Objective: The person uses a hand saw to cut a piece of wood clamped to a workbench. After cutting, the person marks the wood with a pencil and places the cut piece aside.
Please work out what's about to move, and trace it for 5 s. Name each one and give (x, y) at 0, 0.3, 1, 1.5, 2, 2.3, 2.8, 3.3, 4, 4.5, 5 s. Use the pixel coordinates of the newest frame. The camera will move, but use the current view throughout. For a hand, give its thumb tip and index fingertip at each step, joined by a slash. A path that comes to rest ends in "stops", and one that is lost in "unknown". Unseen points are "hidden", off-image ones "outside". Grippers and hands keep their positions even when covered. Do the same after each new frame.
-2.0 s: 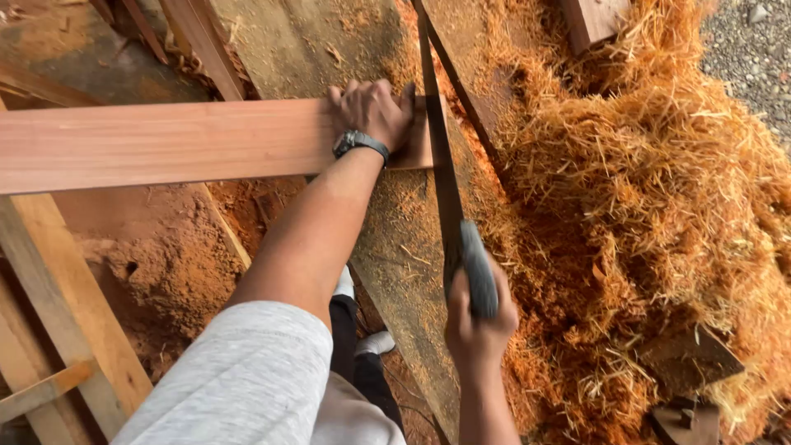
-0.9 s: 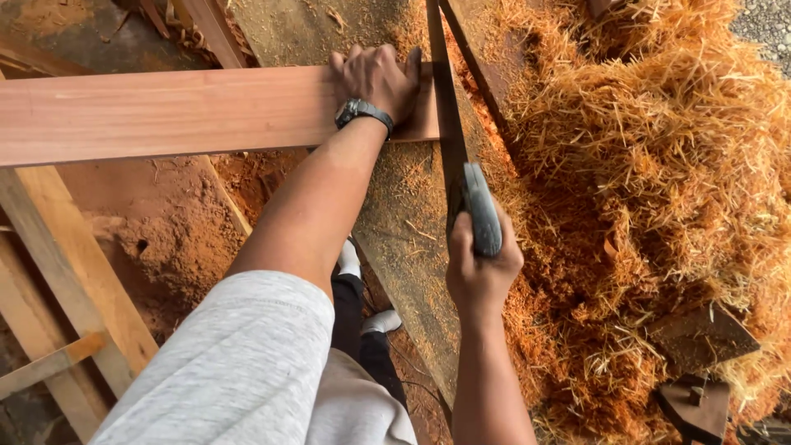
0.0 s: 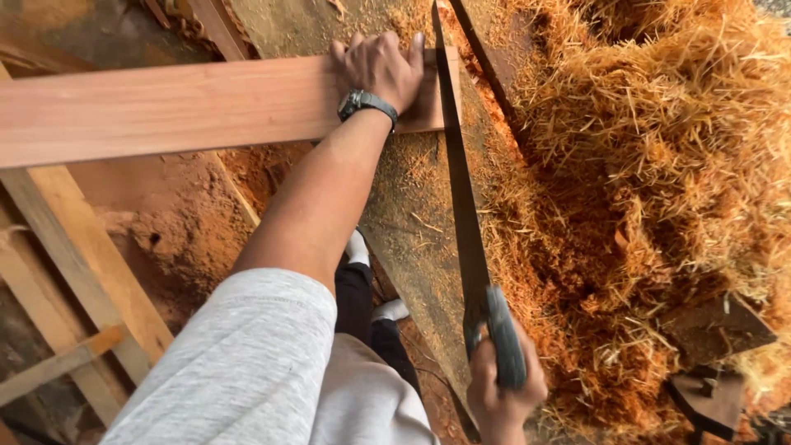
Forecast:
hand saw with dark handle: (472, 253) (469, 171) (474, 239) (467, 174) (465, 151) (472, 265) (468, 226) (465, 166) (467, 218) (462, 164) (460, 159)
long reddish wooden plank: (225, 105) (219, 109) (213, 107) (208, 109) (201, 109) (209, 106) stops
right hand: (488, 345)/(507, 317) (476, 223)/(490, 199) (482, 298)/(499, 275) (473, 226)/(487, 204) (472, 202)/(481, 182) (483, 356)/(496, 329) (478, 284)/(495, 261) (473, 220)/(482, 201) (477, 276)/(490, 258) (470, 218)/(477, 199) (469, 211)/(478, 196)

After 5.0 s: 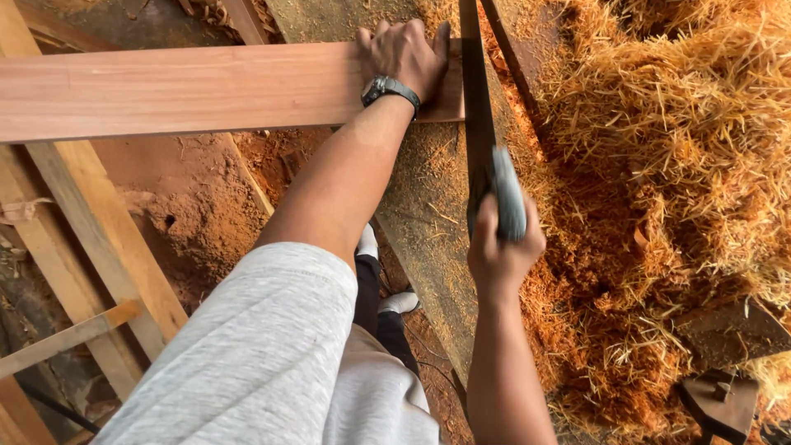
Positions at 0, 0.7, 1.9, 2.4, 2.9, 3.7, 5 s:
hand saw with dark handle: (483, 148) (488, 145) (489, 147) (484, 191) (487, 254) (479, 138) (479, 275)
long reddish wooden plank: (237, 89) (245, 87) (252, 87) (250, 85) (258, 87) (198, 89) (236, 99)
left hand: (452, 21)/(423, 54) (452, 20)/(423, 48) (454, 20)/(422, 44) (451, 15)/(423, 50) (449, 16)/(424, 42) (446, 118)/(440, 30) (435, 132)/(439, 28)
right hand: (491, 201)/(499, 187) (495, 198)/(498, 188) (496, 198)/(502, 185) (489, 243)/(501, 225) (489, 344)/(510, 325) (464, 208)/(470, 209) (482, 364)/(494, 340)

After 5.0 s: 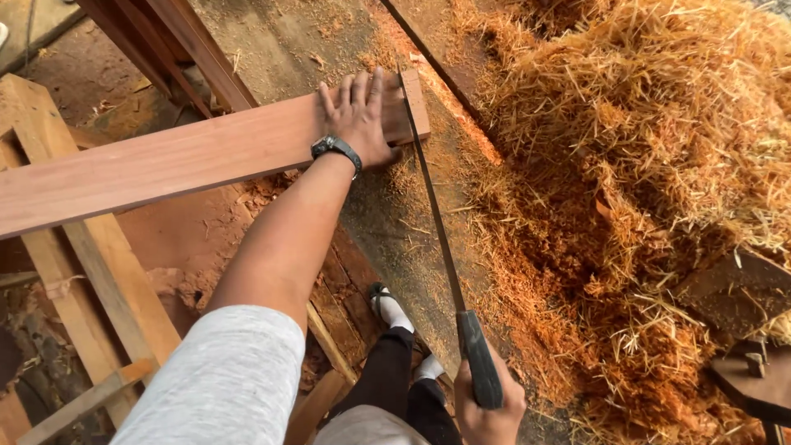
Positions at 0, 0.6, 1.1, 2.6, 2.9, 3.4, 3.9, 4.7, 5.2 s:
hand saw with dark handle: (450, 272) (452, 264) (442, 227) (427, 163) (439, 203) (427, 131) (423, 124) (440, 182) (436, 136)
long reddish wooden plank: (214, 152) (219, 152) (223, 150) (207, 150) (216, 148) (221, 147) (221, 146) (243, 132) (231, 139)
left hand: (394, 155)/(375, 68) (406, 155)/(379, 69) (408, 153)/(377, 66) (358, 117)/(374, 71) (402, 147)/(377, 66) (380, 113)/(382, 79) (415, 147)/(380, 71) (405, 131)/(380, 58) (416, 133)/(380, 61)
right hand: (467, 364)/(479, 337) (468, 356)/(480, 334) (455, 305)/(463, 282) (440, 225)/(437, 224) (450, 273)/(454, 256) (436, 197)/(434, 192) (429, 186)/(430, 198) (448, 249)/(449, 239) (443, 195)/(446, 208)

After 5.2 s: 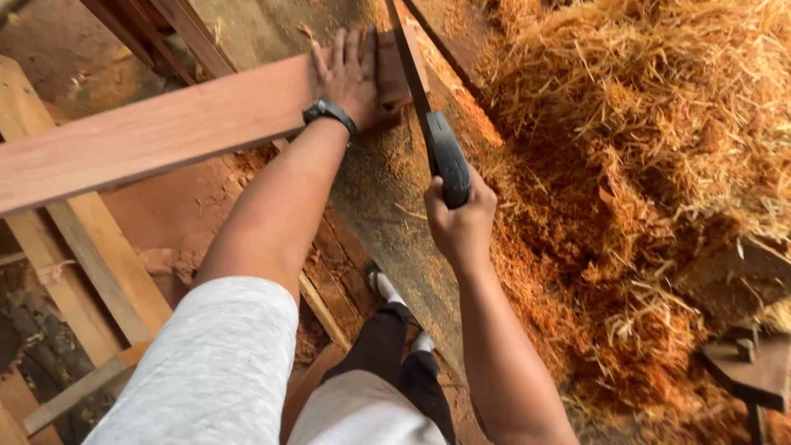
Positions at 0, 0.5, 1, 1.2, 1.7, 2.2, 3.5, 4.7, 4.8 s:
hand saw with dark handle: (428, 117) (422, 123) (404, 47) (401, 46) (408, 134) (432, 188) (443, 236) (442, 228) (447, 248)
long reddish wooden plank: (210, 119) (185, 127) (154, 80) (158, 74) (185, 137) (218, 124) (215, 122) (224, 119) (218, 121)
small wooden block: hidden (368, 122) (382, 100) (397, 93) (431, 287) stops
left hand: (408, 110)/(369, 30) (349, 128)/(319, 34) (383, 114)/(381, 88) (404, 100)/(390, 59) (357, 83)/(343, 53) (375, 58)/(357, 35) (370, 62)/(354, 38) stops
right hand: (436, 181)/(438, 194) (435, 186)/(439, 201) (427, 121)/(424, 132) (428, 119)/(424, 129) (420, 199)/(422, 207) (443, 258)/(447, 247) (455, 327)/(459, 325) (454, 310)/(462, 283) (461, 335)/(470, 312)

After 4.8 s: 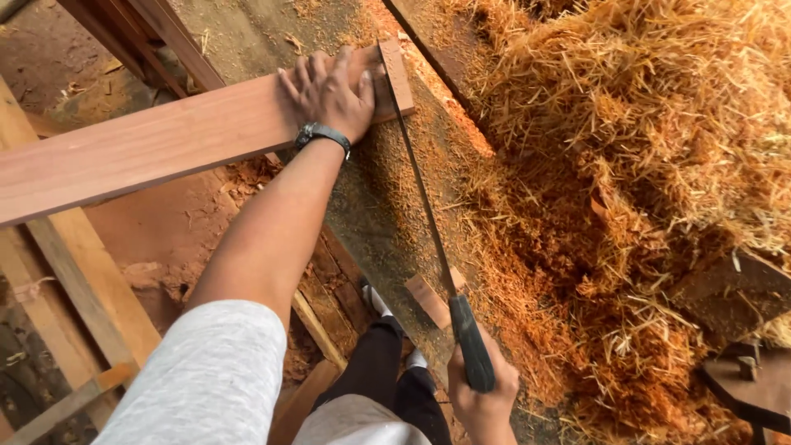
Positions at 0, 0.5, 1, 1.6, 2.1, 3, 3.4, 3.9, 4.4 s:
hand saw with dark handle: (442, 260) (439, 239) (428, 191) (414, 147) (409, 111) (445, 260) (411, 129) (410, 140) (429, 189)
long reddish wooden plank: (206, 131) (204, 129) (200, 129) (196, 133) (196, 131) (198, 129) (193, 131) (195, 132) (190, 129)
left hand: (365, 75)/(348, 45) (364, 70)/(349, 46) (371, 63)/(347, 31) (369, 64)/(346, 41) (369, 63)/(344, 39) (364, 73)/(347, 48) (370, 62)/(351, 44) (367, 61)/(341, 39) (366, 56)/(343, 33)
right hand: (458, 351)/(468, 327) (453, 327)/(458, 299) (441, 266)/(449, 228) (430, 218)/(431, 187) (419, 185)/(425, 197) (463, 353)/(469, 327) (421, 206)/(421, 193) (420, 214)/(419, 185) (442, 259)/(447, 236)

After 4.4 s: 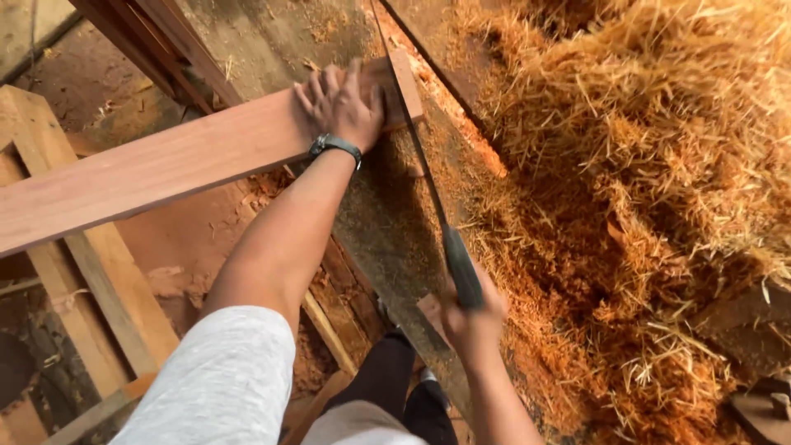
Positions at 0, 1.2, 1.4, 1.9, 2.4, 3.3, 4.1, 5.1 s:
hand saw with dark handle: (439, 210) (416, 170) (421, 173) (444, 265) (427, 199) (459, 282) (421, 154) (463, 272)
long reddish wooden plank: (210, 152) (202, 162) (204, 170) (204, 171) (217, 167) (213, 172) (212, 169) (220, 162)
left hand: (378, 79)/(356, 57) (381, 98)/(359, 78) (382, 103)/(364, 93) (380, 99)/(370, 88) (383, 86)/(363, 84) (387, 97)/(367, 85) (386, 91)/(369, 86) (381, 94)/(371, 92)
right hand: (452, 280)/(457, 257) (423, 267)/(458, 214) (423, 252)/(428, 232) (452, 355)/(456, 332) (440, 279)/(433, 257) (477, 371)/(484, 345) (433, 215)/(432, 210) (478, 369)/(497, 355)

